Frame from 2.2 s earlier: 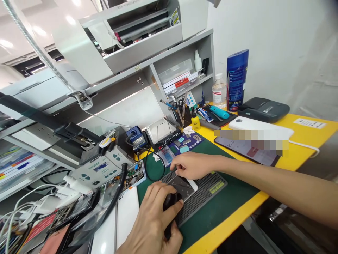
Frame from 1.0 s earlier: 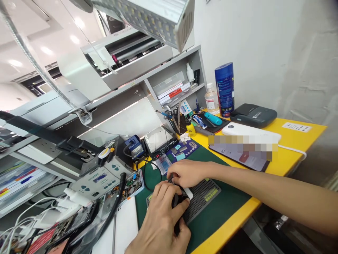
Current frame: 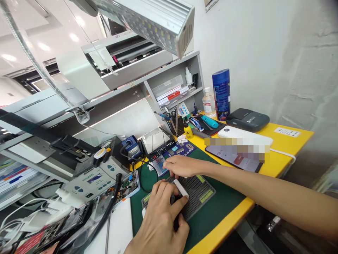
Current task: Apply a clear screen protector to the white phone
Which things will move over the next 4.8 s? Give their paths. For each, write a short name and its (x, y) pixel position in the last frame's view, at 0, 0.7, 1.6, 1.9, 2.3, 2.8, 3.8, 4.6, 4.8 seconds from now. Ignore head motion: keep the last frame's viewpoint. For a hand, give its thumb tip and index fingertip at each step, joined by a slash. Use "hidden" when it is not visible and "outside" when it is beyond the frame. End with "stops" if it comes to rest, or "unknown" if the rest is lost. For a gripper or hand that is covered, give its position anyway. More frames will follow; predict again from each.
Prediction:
clear screen protector: (177, 189) (178, 193) (164, 203) (164, 203) (160, 203) (159, 203) (161, 202) stops
left hand: (179, 215)/(191, 201) (175, 200)/(182, 182) (146, 233)/(146, 198) (144, 236)/(141, 198) (142, 235)/(136, 198) (144, 229)/(137, 196) (146, 230)/(141, 197) stops
right hand: (164, 165)/(167, 175) (164, 164)/(166, 173) (165, 165)/(166, 173) (165, 167)/(168, 176) (160, 169)/(169, 180) (160, 168)/(174, 180) (165, 173)/(179, 181) (174, 177)/(183, 183) (177, 177)/(181, 183)

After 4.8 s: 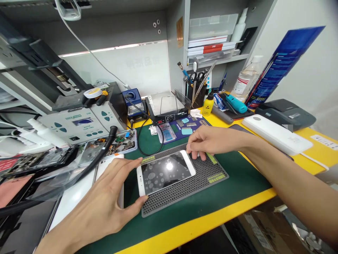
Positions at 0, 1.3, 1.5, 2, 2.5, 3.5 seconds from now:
right hand: (190, 151)/(192, 158) (195, 157)/(196, 160) (196, 157)/(197, 160) (196, 158)/(194, 161) (195, 157)/(193, 161) (189, 161)/(193, 162)

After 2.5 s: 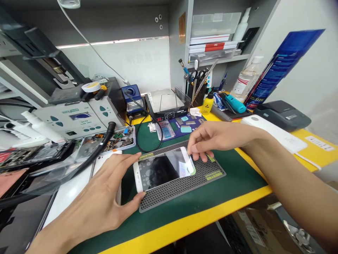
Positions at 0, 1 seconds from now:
right hand: (194, 154)/(192, 158) (188, 158)/(191, 159)

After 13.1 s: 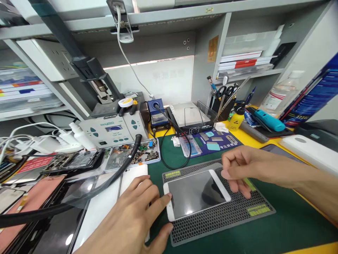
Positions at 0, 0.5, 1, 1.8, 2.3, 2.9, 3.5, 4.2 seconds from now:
left hand: (169, 217)/(174, 203) (169, 218)/(175, 203) (167, 220)/(175, 203) (167, 221)/(174, 206) (167, 220)/(174, 206) (166, 221)/(172, 211) stops

